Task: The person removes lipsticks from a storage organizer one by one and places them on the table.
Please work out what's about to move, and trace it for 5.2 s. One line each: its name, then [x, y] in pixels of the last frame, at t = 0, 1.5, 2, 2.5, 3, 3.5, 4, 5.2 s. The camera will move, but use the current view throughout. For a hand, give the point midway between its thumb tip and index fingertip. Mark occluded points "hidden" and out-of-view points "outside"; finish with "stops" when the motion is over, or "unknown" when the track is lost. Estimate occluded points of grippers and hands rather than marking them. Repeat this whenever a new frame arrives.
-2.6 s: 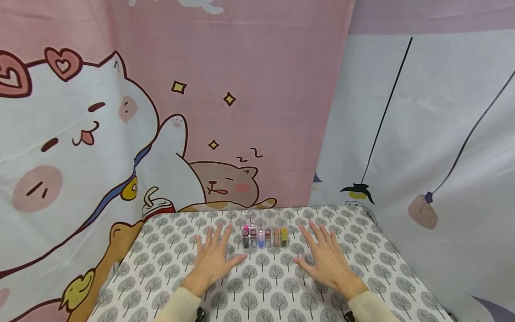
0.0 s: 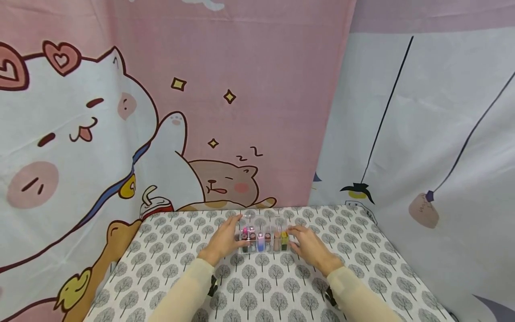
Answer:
clear plastic lipstick organizer: [265, 237] [264, 253] [265, 258] stops
yellow and black lipstick: [284, 241] [286, 258] [288, 263] [288, 266] stops
nude pink lipstick: [277, 241] [278, 259] [279, 264] stops
clear lipstick with dark red top: [268, 240] [268, 258] [269, 262] stops
left hand: [251, 229] [250, 245] [250, 250] [250, 253] [252, 252] stops
right hand: [294, 239] [296, 254] [297, 259] [298, 262] [298, 262] [298, 262] [291, 256] [292, 262]

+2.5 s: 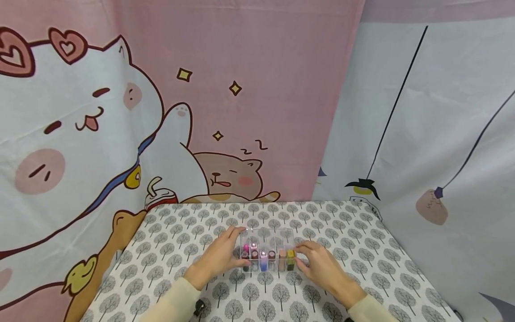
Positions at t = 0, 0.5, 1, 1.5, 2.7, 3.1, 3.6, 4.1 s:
yellow and black lipstick: [291, 259] [291, 260] [291, 260] [291, 260] [291, 262] [291, 259] [291, 254] [291, 246]
right hand: [301, 256] [300, 256] [300, 256] [293, 250] [294, 256] [294, 255] [295, 249] [295, 240]

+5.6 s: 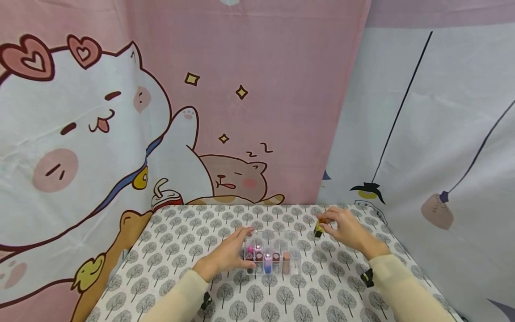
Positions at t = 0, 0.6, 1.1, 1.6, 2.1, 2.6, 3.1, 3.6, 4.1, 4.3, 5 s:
yellow and black lipstick: [319, 229] [321, 234] [322, 236] [320, 239] stops
right hand: [324, 223] [326, 230] [326, 232] [323, 234] [321, 235] [322, 234] [322, 233] [317, 232] [304, 240] [298, 245] [289, 257]

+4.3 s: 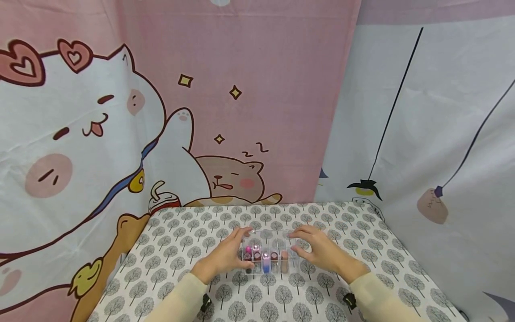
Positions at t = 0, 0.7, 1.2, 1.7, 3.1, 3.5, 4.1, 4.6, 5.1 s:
nude pink lipstick: [284, 261] [284, 261] [284, 261] [284, 261] [284, 261] [285, 259] [286, 250] [291, 243] [301, 235]
right hand: [296, 244] [287, 256] [287, 256] [288, 257] [288, 257] [290, 254] [291, 244] [298, 237] [307, 230]

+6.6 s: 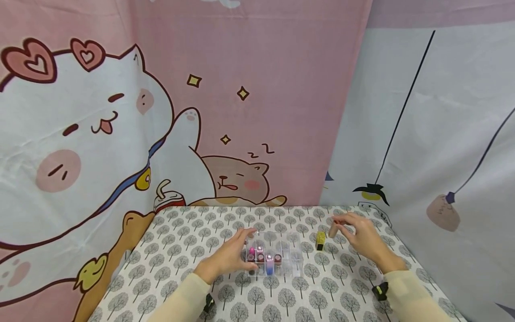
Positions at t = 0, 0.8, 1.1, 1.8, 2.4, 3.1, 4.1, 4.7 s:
nude pink lipstick: [334, 229] [333, 236] [332, 238] [330, 240] stops
right hand: [342, 224] [340, 230] [338, 232] [335, 235] [335, 236] [336, 235] [333, 233] [321, 237]

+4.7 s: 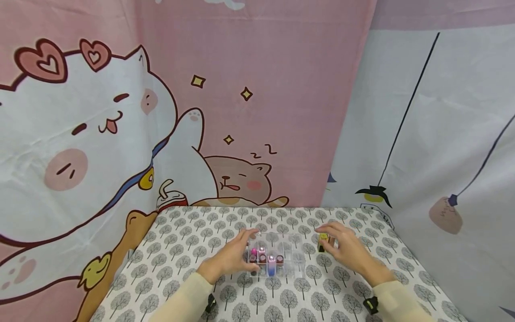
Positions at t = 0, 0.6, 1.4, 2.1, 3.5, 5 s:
right hand: [323, 238] [311, 243] [296, 252] [286, 257] [284, 260] [286, 257]

